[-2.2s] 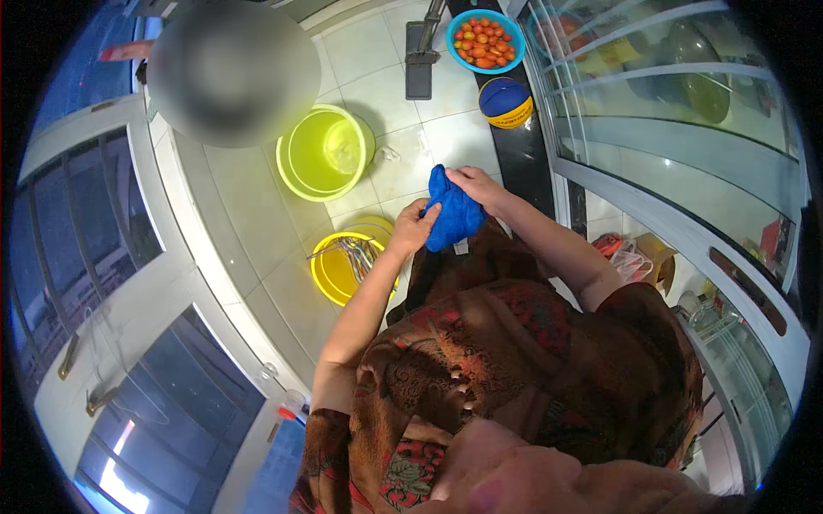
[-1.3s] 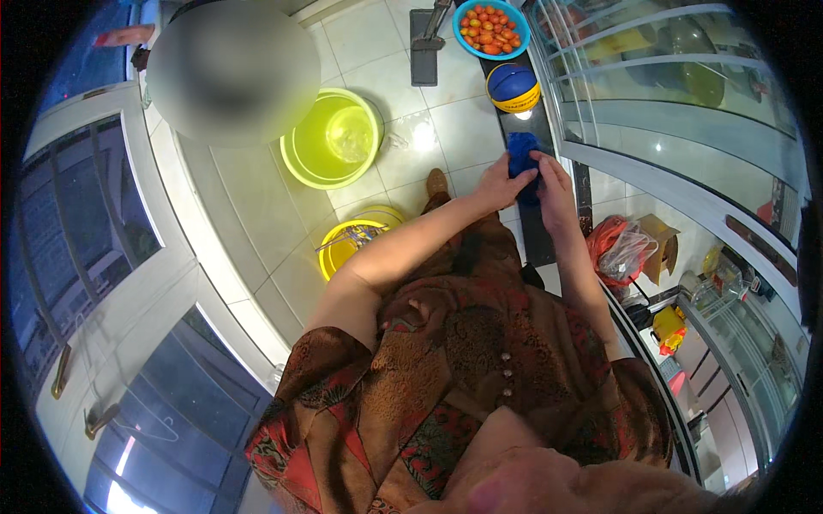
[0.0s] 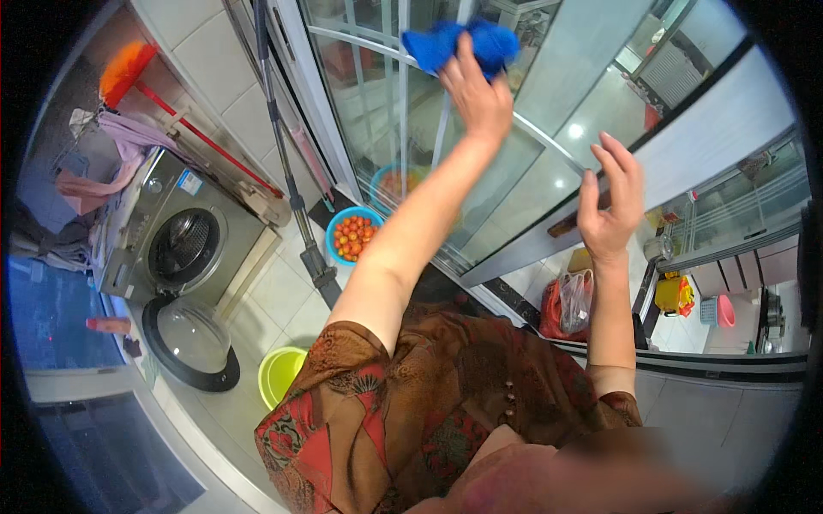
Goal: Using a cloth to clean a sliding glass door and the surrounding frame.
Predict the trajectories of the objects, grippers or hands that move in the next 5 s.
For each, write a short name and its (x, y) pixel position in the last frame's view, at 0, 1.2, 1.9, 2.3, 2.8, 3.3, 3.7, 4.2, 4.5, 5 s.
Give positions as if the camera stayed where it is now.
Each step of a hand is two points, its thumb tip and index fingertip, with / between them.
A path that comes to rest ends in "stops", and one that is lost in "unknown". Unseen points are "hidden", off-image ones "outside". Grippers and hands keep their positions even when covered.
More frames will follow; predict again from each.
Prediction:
blue cloth: (460, 46) (397, 87) (531, 6) (536, 181) (556, 106) (519, 187) (515, 212) (588, 253) (628, 200) (587, 224)
left hand: (498, 75)/(462, 39) (432, 102)/(394, 77) (515, 5)/outside (527, 207)/(550, 186) (557, 155)/(577, 112) (502, 223)/(528, 201) (492, 234)/(515, 218) (564, 258)/(589, 232) (621, 191)/(641, 138) (630, 209)/(648, 138)
right hand: (588, 172)/(594, 148) (530, 116)/(522, 102) (538, 150)/(533, 125) (590, 216)/(594, 198) (599, 236)/(606, 222) (530, 244)/(533, 232) (519, 259)/(528, 242) (590, 274)/(611, 263) (622, 195)/(664, 187) (585, 214)/(627, 205)

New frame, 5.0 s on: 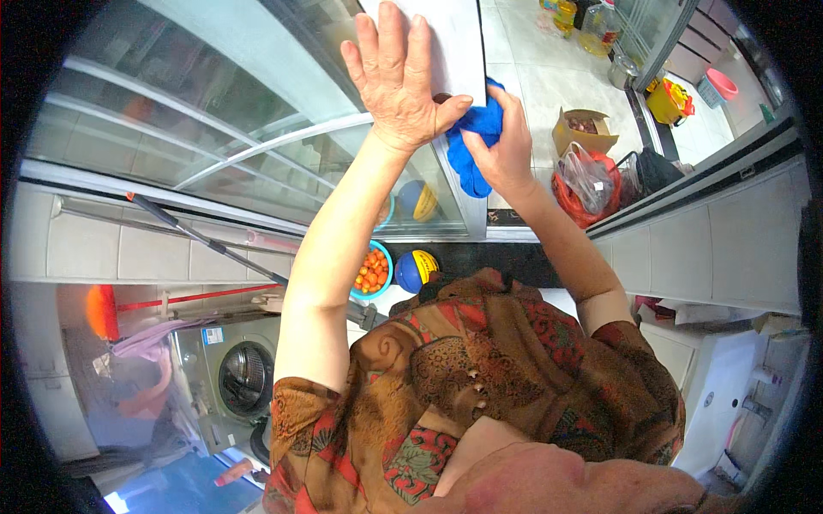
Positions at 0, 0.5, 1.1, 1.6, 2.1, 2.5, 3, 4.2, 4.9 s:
blue cloth: (473, 139) (477, 25) (482, 115) (472, 180) (465, 120) (479, 189) (489, 196) (451, 204) (488, 211)
left hand: (472, 100)/(415, 18) (475, 112)/(413, 24) (481, 135)/(421, 33) (453, 90)/(418, 31) (451, 93)/(409, 32) (451, 91)/(409, 28) (458, 95)/(463, 44) (479, 111)/(459, 59) (490, 198)/(499, 192)

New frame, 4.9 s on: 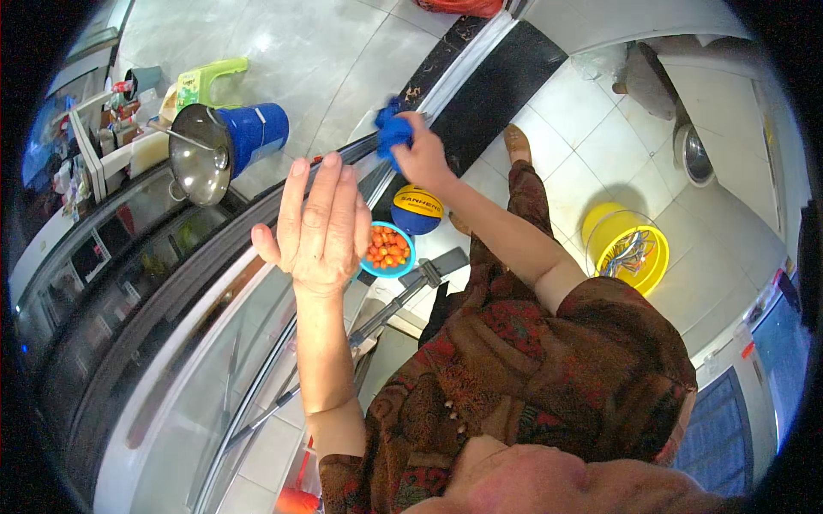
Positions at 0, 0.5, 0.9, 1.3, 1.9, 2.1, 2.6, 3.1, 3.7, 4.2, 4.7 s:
blue cloth: (392, 134) (379, 129) (356, 132) (458, 186) (563, 78) (609, 52) (679, 12) (669, 27) (666, 18) hidden (579, 2)
left hand: (351, 193)/(349, 172) (352, 177)/(350, 163) (353, 168)/(347, 154) (343, 149)/(337, 139) (567, 120)/(530, 67) (597, 75)/(568, 41) (683, 21)/(661, 4) (673, 25)/(648, 16) (642, 15)/(620, 12) (637, 21)/(617, 20) (560, 16)/(541, 30)
right hand: (391, 146)/(395, 124) (384, 134)/(377, 119) (360, 137)/(350, 121) (456, 160)/(454, 148) (570, 97)/(573, 64) (616, 74)/(622, 46) (706, 23)/(698, 17) (703, 39)/(697, 33) (707, 40)/(703, 33) unknown

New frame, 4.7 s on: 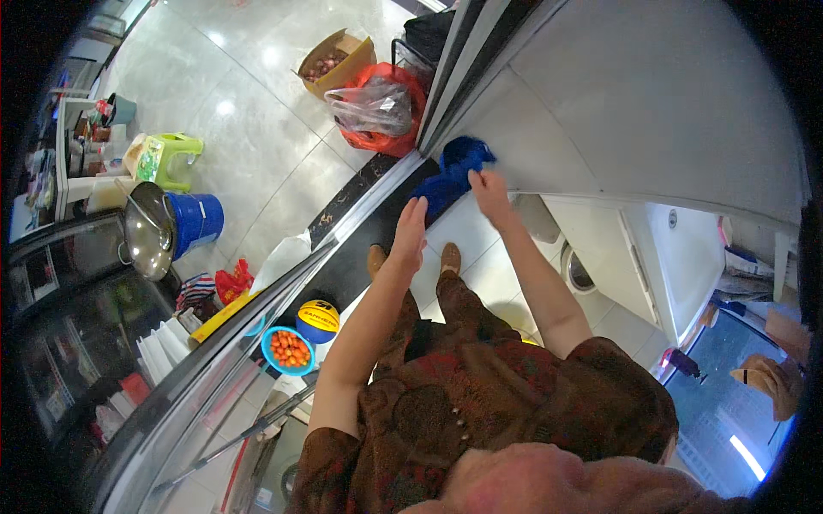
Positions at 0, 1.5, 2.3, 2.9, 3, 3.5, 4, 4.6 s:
blue cloth: (453, 172) (341, 233) (230, 176) (197, 138) (190, 141) (129, 150) (128, 78) outside
left hand: (422, 198)/(413, 202) (326, 229)/(333, 207) (231, 214)/(244, 203) (211, 252)/(219, 247) (206, 249)/(214, 244) (148, 192)/(155, 189) (137, 83)/(137, 84) outside
right hand: (468, 176)/(472, 183) (340, 232)/(321, 199) (224, 169)/(211, 152) (190, 142)/(179, 135) (183, 145)/(173, 140) (129, 148)/(122, 150) (120, 71)/(115, 72) outside

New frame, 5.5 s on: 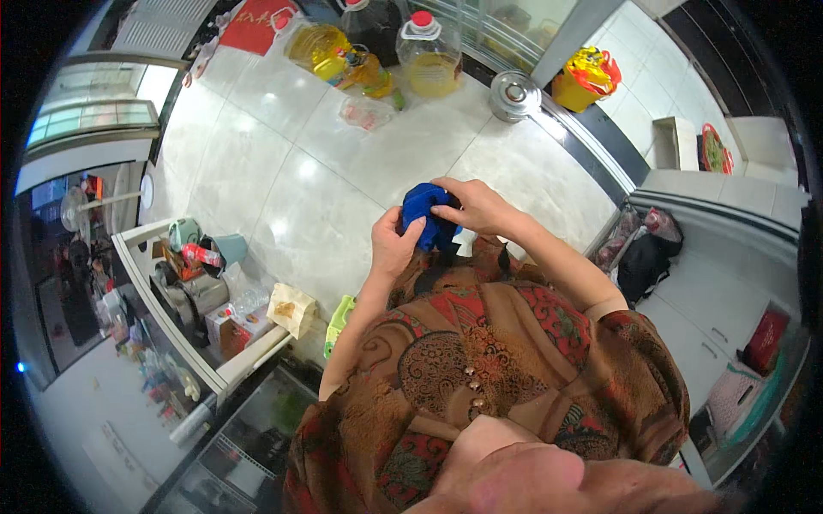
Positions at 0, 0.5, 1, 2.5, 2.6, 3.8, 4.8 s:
blue cloth: (428, 215) (328, 182) (318, 153) (317, 137) (317, 136) (547, 159) (601, 134)
clear plastic bag with red print: (366, 113) (366, 113) (366, 113) (353, 68) (354, 68) (584, 146) (619, 170)
left hand: (420, 219)/(419, 214) (322, 189)/(326, 188) (316, 160)/(319, 160) (313, 151)/(315, 144) (313, 149)/(316, 143) (562, 162)/(563, 152) (607, 136)/(602, 137)
right hand: (435, 210)/(433, 186) (328, 175)/(323, 155) (352, 133)/(356, 132) (403, 60)/(382, 71) (404, 62)/(381, 72) (568, 187)/(562, 187) (626, 181)/(631, 177)

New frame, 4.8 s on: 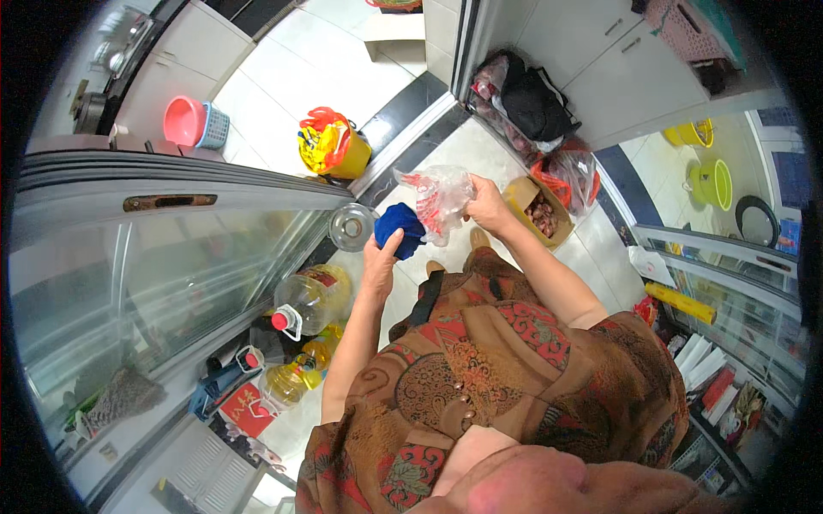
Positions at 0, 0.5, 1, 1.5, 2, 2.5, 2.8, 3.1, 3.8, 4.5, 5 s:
blue cloth: (399, 229) (370, 149) (330, 96) (310, 63) (332, 33) (323, 32) (313, 41) (305, 70) (319, 107) (305, 228) (294, 345)
clear plastic bag with red print: (437, 199) (408, 131) (355, 69) (361, 13) outside outside stops
left hand: (402, 230)/(401, 221) (366, 145)/(365, 145) (323, 92)/(325, 97) (301, 63)/(303, 69) (323, 35)/(323, 43) (319, 31)/(319, 39) (313, 40)/(312, 47) (311, 63)/(307, 69) (330, 110)/(316, 116) (335, 238)/(312, 243) (318, 360)/(312, 358)
right hand: (451, 203)/(446, 189) (423, 126)/(416, 121) (366, 64)/(361, 63) (363, 8)/(371, 7) outside (363, 30)/(366, 25) (339, 42)/(340, 43) (310, 61)/(302, 67) (320, 90)/(304, 98) (293, 217)/(278, 227) (274, 340)/(263, 341)

